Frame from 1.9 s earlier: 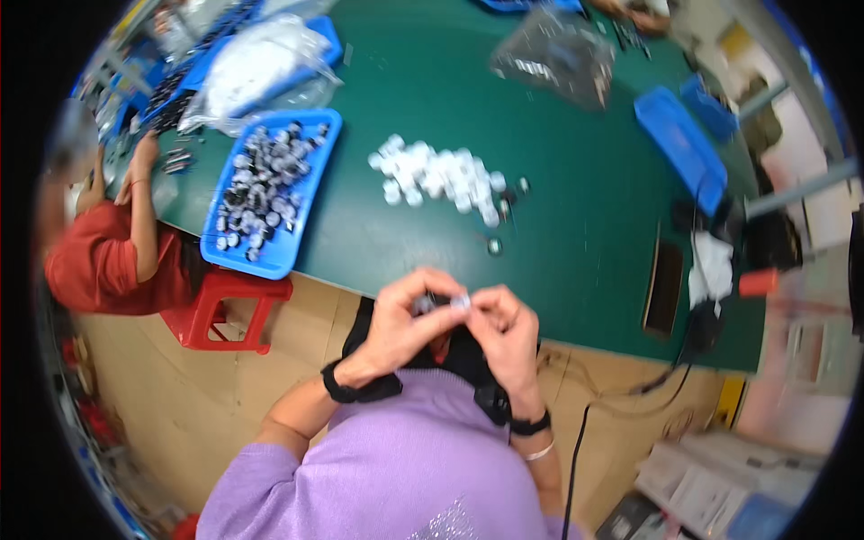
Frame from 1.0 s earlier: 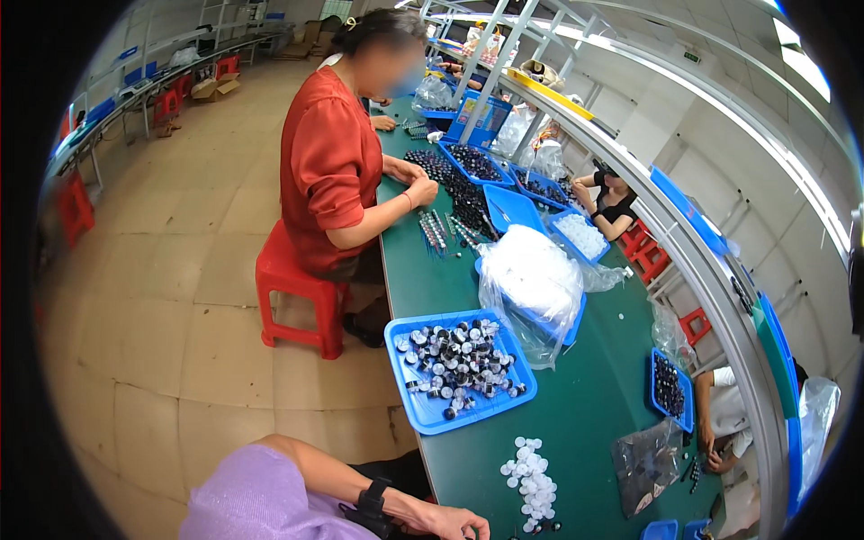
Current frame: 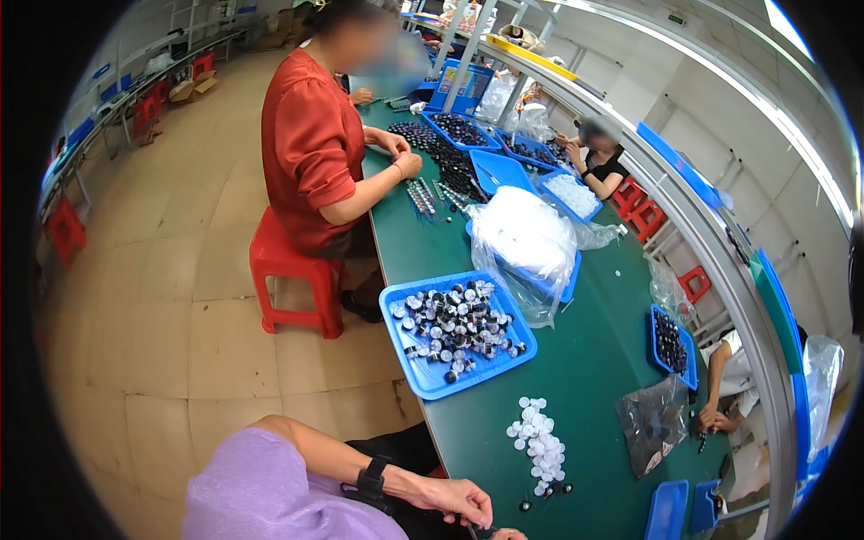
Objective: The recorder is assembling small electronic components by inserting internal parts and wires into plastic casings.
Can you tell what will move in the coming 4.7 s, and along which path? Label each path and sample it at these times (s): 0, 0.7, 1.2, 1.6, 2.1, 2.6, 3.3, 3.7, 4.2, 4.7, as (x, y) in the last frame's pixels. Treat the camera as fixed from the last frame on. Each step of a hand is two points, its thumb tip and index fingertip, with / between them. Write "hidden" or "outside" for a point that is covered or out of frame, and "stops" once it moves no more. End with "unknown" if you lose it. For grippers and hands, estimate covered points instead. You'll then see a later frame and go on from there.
white round plastic cap: hidden (511, 521) (507, 521) (500, 526) (499, 530) (499, 530) (490, 525) (489, 526) (493, 524) (492, 517)
assembled black and white components: hidden (489, 507) (484, 504) (478, 504) (481, 508) (481, 507) (472, 506) (471, 506) (466, 513) (469, 507)
left hand: (486, 523)/(484, 524) (497, 519)/(507, 512) (495, 516)/(503, 512) (491, 516)/(496, 517) (491, 518)/(497, 519) (493, 517)/(496, 520) (487, 517)/(487, 517) stops
right hand: (506, 531)/(502, 533) (513, 526)/(515, 522) (506, 528)/(512, 518) (501, 533)/(507, 522) (498, 538)/(503, 528) (497, 538)/(505, 528) (489, 532)/(500, 525) (490, 533)/(500, 528) (487, 530)/(502, 522) (490, 526)/(500, 521)

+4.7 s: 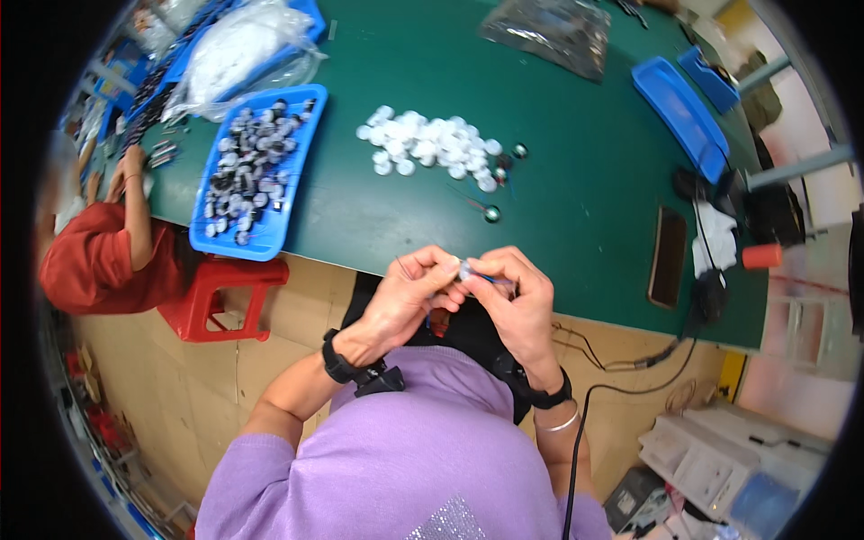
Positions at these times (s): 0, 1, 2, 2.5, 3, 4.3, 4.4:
black round component with wires: (468, 273) (442, 261) hidden hidden hidden hidden hidden
white round plastic cap: (464, 270) (443, 270) hidden hidden hidden hidden hidden
assembled black and white components: (425, 288) (407, 272) hidden hidden hidden hidden hidden
black round component with wires: (491, 213) (491, 213) (491, 213) (522, 244) stops
white round plastic cap: hidden hidden hidden (406, 166) (446, 240) hidden hidden
left hand: (451, 261)/(456, 275) (436, 277)/(438, 257) (403, 205)/(407, 183) (406, 172)/(407, 160) (428, 232)/(449, 230) (443, 260)/(440, 258) (432, 253)/(430, 250)
right hand: (476, 280)/(476, 266) (467, 281)/(469, 255) (516, 237)/(521, 221) (527, 254)/(536, 236) (498, 284)/(500, 258) (478, 300)/(479, 290) (484, 304)/(486, 294)

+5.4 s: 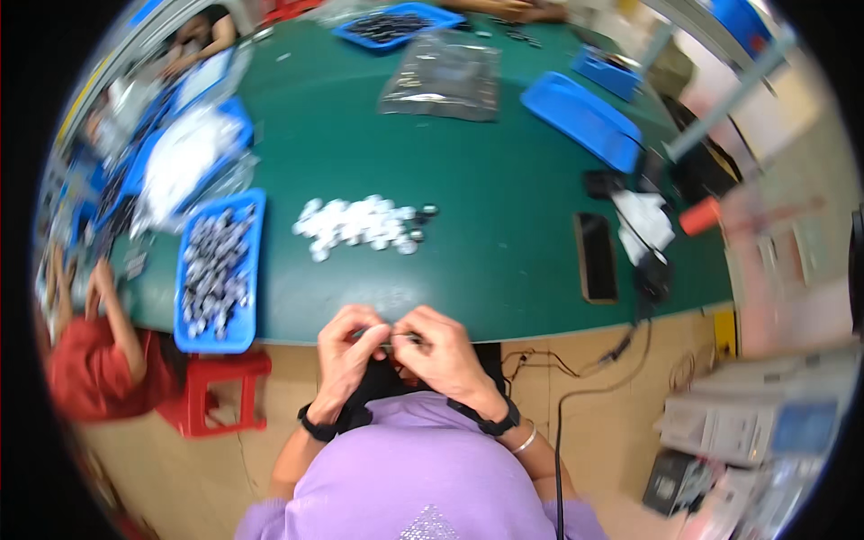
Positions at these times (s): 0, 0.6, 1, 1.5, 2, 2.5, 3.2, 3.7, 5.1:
metal tweezers: (412, 337) (430, 317) (425, 344) (416, 347) (412, 350) (412, 349) (409, 350) (404, 343) (407, 328)
white round plastic cap: hidden (362, 318) (369, 318) (372, 320) (379, 323) stops
left hand: (384, 330)/(381, 331) (346, 315)/(364, 300) (352, 315)/(370, 301) (357, 316)/(372, 308) (364, 318)/(380, 312) stops
right hand: (399, 337)/(405, 338) (406, 313)/(400, 308) (398, 325)/(400, 320) (395, 324)/(396, 320) (392, 327)/(392, 322) (397, 325)/(398, 322) (396, 326)/(400, 327) (391, 320)/(395, 318) (392, 317)/(397, 312)

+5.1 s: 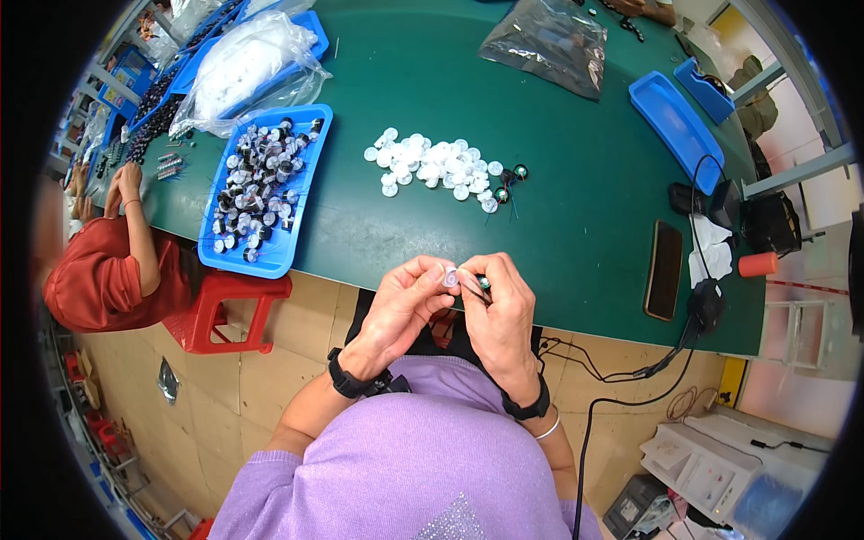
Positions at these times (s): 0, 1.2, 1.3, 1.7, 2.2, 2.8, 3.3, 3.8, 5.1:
metal tweezers: (478, 294) (491, 296) (511, 284) (519, 287) (528, 290) (524, 287) (521, 285) (523, 294) (527, 302)
black round component with wires: (483, 282) (463, 290) (456, 293) (462, 320) (478, 291) (457, 286) (463, 287) stops
white round plastic cap: (450, 277) (450, 278) (447, 278) (455, 278) (464, 277) (473, 277) (478, 280) (476, 284) (479, 288)
left hand: (436, 268)/(449, 268) (448, 287)/(452, 267) (444, 288)/(449, 260) (473, 302)/(477, 283) (478, 277)/(482, 266) (451, 287)/(463, 268) (454, 293)/(462, 275) (453, 293)/(463, 275) (461, 298)/(468, 277)
right hand: (462, 277)/(472, 274) (457, 293)/(467, 267) (465, 287)/(468, 264) (474, 307)/(483, 303) (497, 269)/(500, 273) (480, 281)/(482, 280) (485, 285)/(479, 269) (484, 295)/(481, 271) (485, 296)/(483, 279)

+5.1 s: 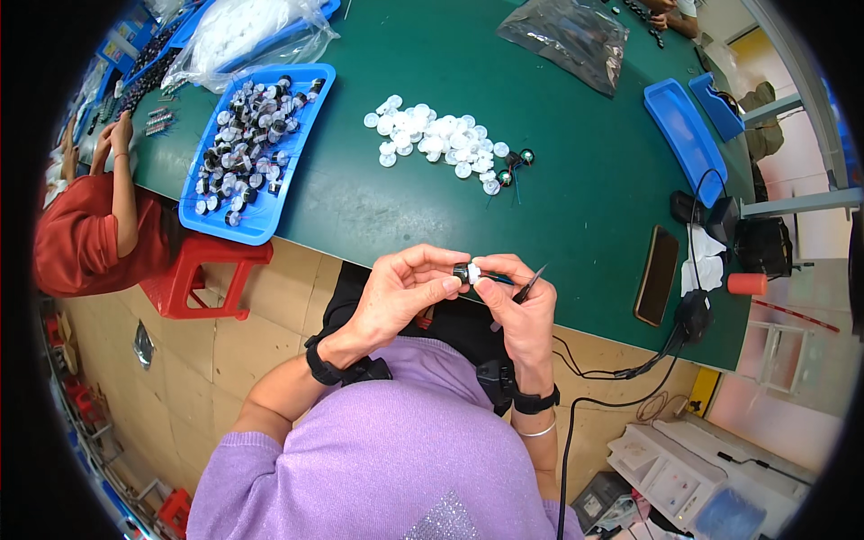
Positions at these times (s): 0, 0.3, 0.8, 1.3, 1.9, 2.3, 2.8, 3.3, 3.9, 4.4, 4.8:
metal tweezers: (522, 292) (514, 291) (502, 294) (518, 285) (509, 283) (524, 282) (518, 285) (555, 307) (488, 270) (496, 199) (494, 223)
black round component with wires: (460, 273) (456, 273) (456, 272) (455, 264) (453, 268) (460, 260) (459, 265) (456, 247) (448, 249) (405, 250) (406, 258)
white round plastic cap: (474, 273) (466, 273) (464, 274) (463, 265) (460, 268) (469, 260) (465, 265) (453, 255) (448, 256) (403, 254) (404, 262)
white round plastic cap: (491, 186) (491, 186) (491, 186) (491, 186) (491, 186) (491, 186) (491, 186) (491, 186) (491, 186) (490, 186) (461, 235)
left hand: (454, 282)/(463, 259) (451, 279)/(461, 257) (451, 276)/(463, 264) (446, 265)/(457, 257) (450, 276)/(458, 256) (450, 260)/(462, 252) (455, 268)/(464, 257) (449, 263)/(458, 238) (441, 263)/(445, 242) (424, 224)/(430, 228) (442, 238)/(457, 226)
right hand: (479, 282)/(478, 263) (467, 282)/(471, 266) (468, 286)/(471, 270) (472, 274)/(477, 252) (466, 274)/(467, 271) (477, 270)/(480, 249) (478, 272)/(478, 262) (514, 276)/(515, 279) (458, 263)/(461, 246) (494, 205)/(500, 192) (464, 246)/(470, 247)

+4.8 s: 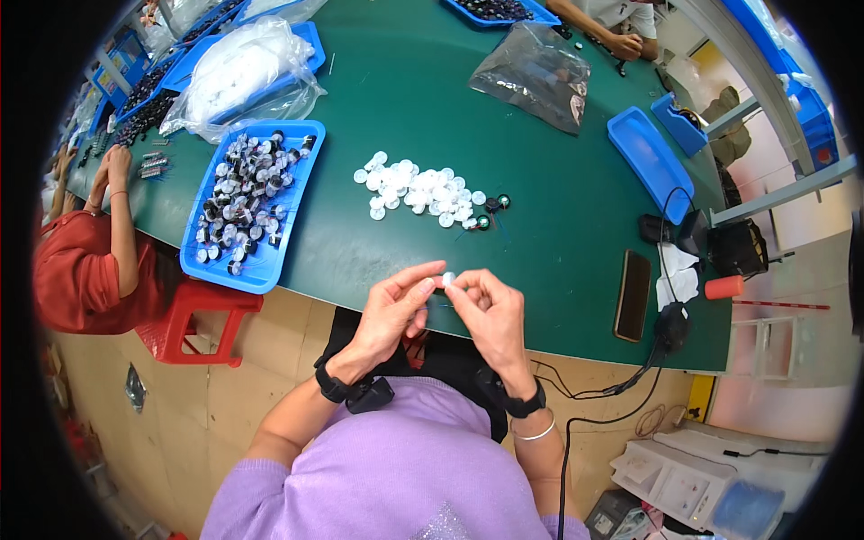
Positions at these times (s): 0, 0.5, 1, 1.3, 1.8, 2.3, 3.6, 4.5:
metal tweezers: (476, 266) (475, 301) (456, 313) (448, 315) (448, 315) (452, 310) (535, 253) (484, 301)
black round component with wires: (400, 303) (403, 313) (407, 320) (409, 323) (412, 323) (401, 329) hidden hidden
white round plastic cap: (398, 307) (400, 316) (404, 324) (406, 326) (410, 326) (400, 331) hidden hidden
white round plastic cap: (448, 279) (428, 291) (436, 296) (428, 306) (430, 311) (437, 304) (420, 268) hidden
black round component with wires: (504, 201) (504, 201) (504, 201) (504, 201) (504, 201) (504, 201) (504, 201) (457, 303)
left hand: (431, 283)/(443, 271) (415, 279)/(430, 278) (420, 284)/(436, 282) (412, 279)/(435, 302) (417, 277)/(433, 305) (420, 294)/(444, 295) (416, 266)/(425, 253) (444, 297)/(449, 290)
right hand: (451, 289)/(456, 289) (481, 315)/(480, 294) (465, 329)/(468, 319) (458, 329)/(464, 323) (459, 330)/(463, 318) (466, 325)/(469, 320) (524, 246)/(523, 238) (455, 310)/(461, 294)

